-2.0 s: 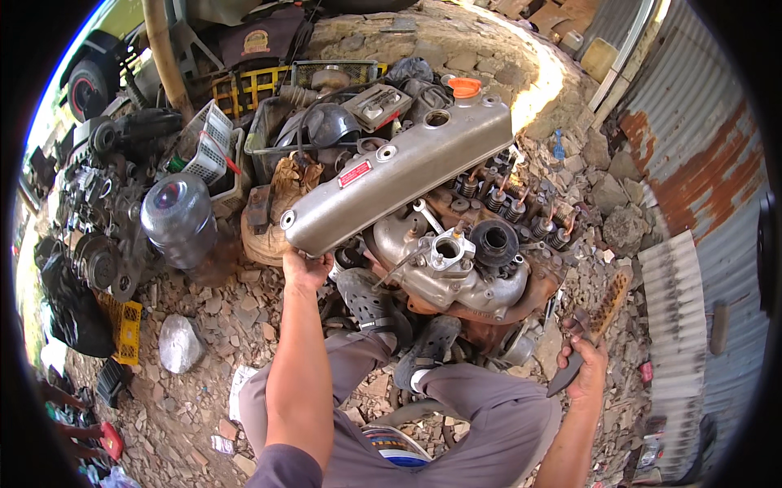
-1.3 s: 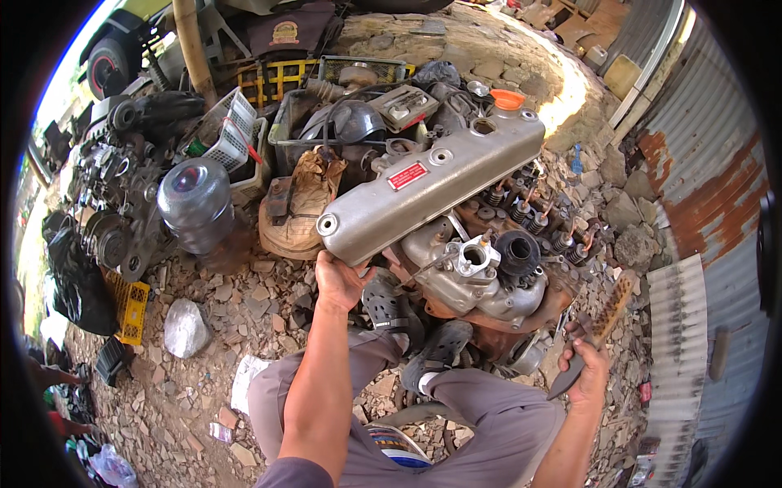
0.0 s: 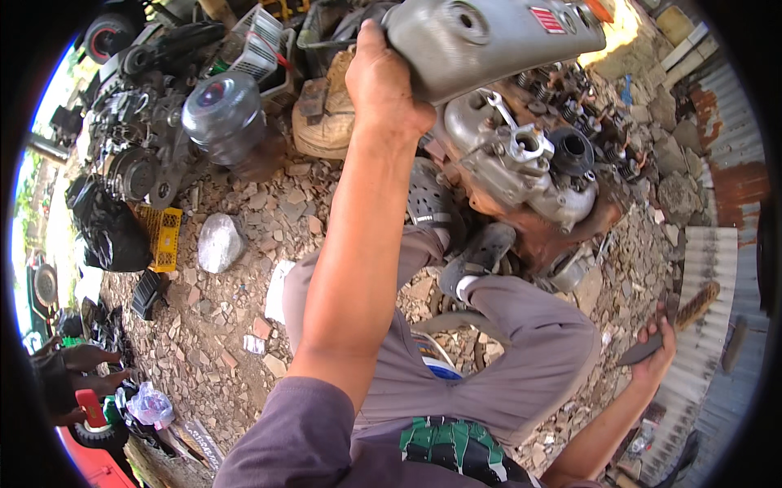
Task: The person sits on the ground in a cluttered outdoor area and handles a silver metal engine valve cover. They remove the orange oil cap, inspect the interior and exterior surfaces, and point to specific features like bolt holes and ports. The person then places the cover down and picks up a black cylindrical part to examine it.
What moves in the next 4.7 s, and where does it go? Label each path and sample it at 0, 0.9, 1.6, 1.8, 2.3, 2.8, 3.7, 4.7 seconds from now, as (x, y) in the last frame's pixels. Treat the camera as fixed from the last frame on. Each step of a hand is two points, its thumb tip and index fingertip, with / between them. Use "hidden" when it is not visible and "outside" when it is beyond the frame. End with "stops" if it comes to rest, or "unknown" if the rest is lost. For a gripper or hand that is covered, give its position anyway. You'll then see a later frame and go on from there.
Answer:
silver valve cover with orange cap: (501, 37) (245, 184) (266, 234) (281, 217) (337, 182) (336, 173) (371, 159) (372, 167)
wooden-handled wire brush: (672, 325) (671, 309) (669, 313) (671, 325) (667, 333) (660, 343) (655, 347) hidden
left hand: (378, 18)/(414, 10) (171, 238)/(185, 214) (265, 197)/(247, 206) (299, 181)/(274, 183) (377, 145)/(359, 134) (344, 166)/(306, 125) (407, 125)/(377, 93) (428, 106)/(402, 84)
right hand: (663, 318)/(665, 303) (660, 304)/(657, 291) (657, 307)/(656, 297) (661, 323)/(661, 313) (659, 331)/(658, 322) (651, 337)/(655, 326) (644, 347)/(647, 338) unknown

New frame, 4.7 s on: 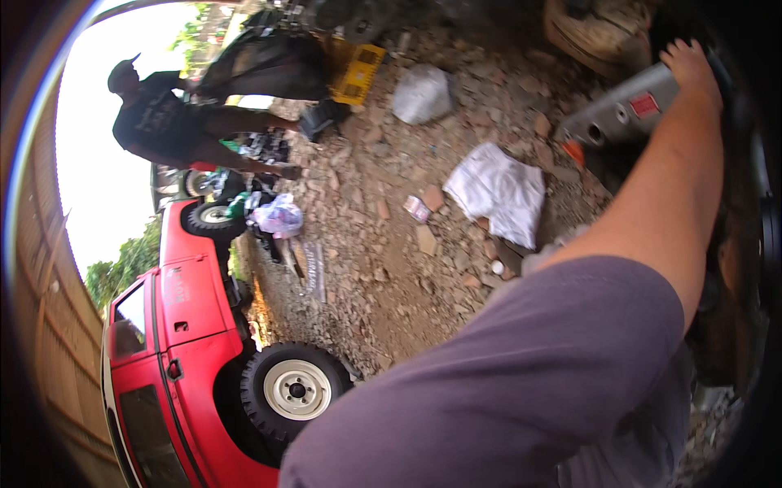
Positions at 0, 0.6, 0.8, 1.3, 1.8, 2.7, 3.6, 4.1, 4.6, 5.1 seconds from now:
silver valve cover with orange cap: (635, 110) (615, 104) (632, 113) (624, 109) (646, 126) (633, 120) stops
wooden-handled wire brush: hidden hidden hidden outside hidden hidden hidden (740, 314) (752, 264) (740, 235)
black round flanged engine part: hidden hidden hidden hidden hidden hidden (753, 264) (737, 202) (734, 182) (714, 149)
left hand: (715, 92)/(692, 43) (684, 75)/(657, 13) (695, 101)/(664, 31) (679, 111)/(668, 47) (713, 126)/(699, 76) (720, 176)/(723, 130) unknown

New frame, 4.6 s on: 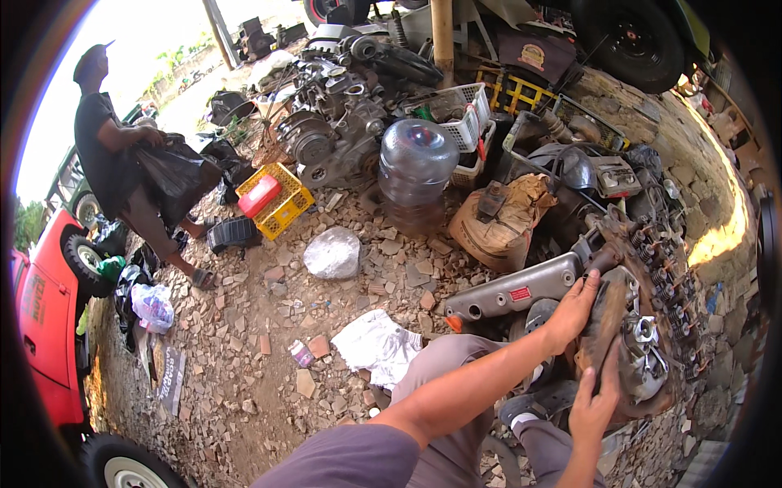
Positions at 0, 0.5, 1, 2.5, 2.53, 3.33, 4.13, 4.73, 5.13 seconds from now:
wooden-handled wire brush: (604, 335) (591, 326) (606, 364) (625, 305) (624, 304) (590, 348) (619, 386) (621, 399) (624, 396)
black round flanged engine part: (589, 312) (574, 298) (587, 292) (598, 312) (596, 312) (581, 313) (592, 285) (601, 293) (602, 296)
left hand: (595, 268)/(598, 282) (576, 254)/(602, 275) (576, 254)/(606, 278) (596, 277)/(612, 291) (594, 277)/(612, 291) (585, 272)/(601, 295) (574, 250)/(611, 278) (588, 267)/(612, 291) (590, 261)/(614, 293)
right hand: (595, 369)/(618, 338) (585, 366)/(607, 330) (590, 393)/(617, 367) (608, 344)/(632, 319) (607, 342)/(632, 317) (576, 380)/(608, 350) (600, 408)/(629, 386) (608, 414)/(625, 395) (612, 414)/(628, 394)

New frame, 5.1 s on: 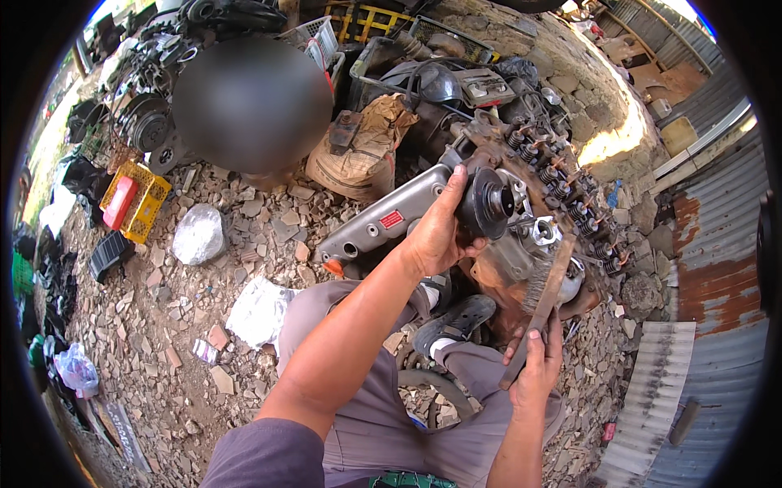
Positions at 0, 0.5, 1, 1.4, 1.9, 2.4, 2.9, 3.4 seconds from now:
wooden-handled wire brush: (542, 307) (520, 255) (518, 251) (525, 302) (542, 302) (540, 313) (567, 336) (559, 292)
black round flanged engine part: (485, 204) (495, 253) (493, 252) (477, 207) (486, 233) (466, 207) (494, 236) (507, 257)
left hand: (457, 167)/(498, 198) (490, 209)/(501, 231) (483, 207)/(493, 236) (449, 170)/(484, 207) (455, 196)/(496, 205) (426, 173)/(480, 168) (472, 216)/(500, 198) (501, 256)/(509, 222)
right hand: (534, 329)/(547, 303) (504, 299)/(526, 271) (505, 296)/(529, 264) (509, 336)/(528, 308) (523, 336)/(542, 304) (527, 343)/(543, 314) (525, 332)/(537, 319) (516, 292)/(525, 289)

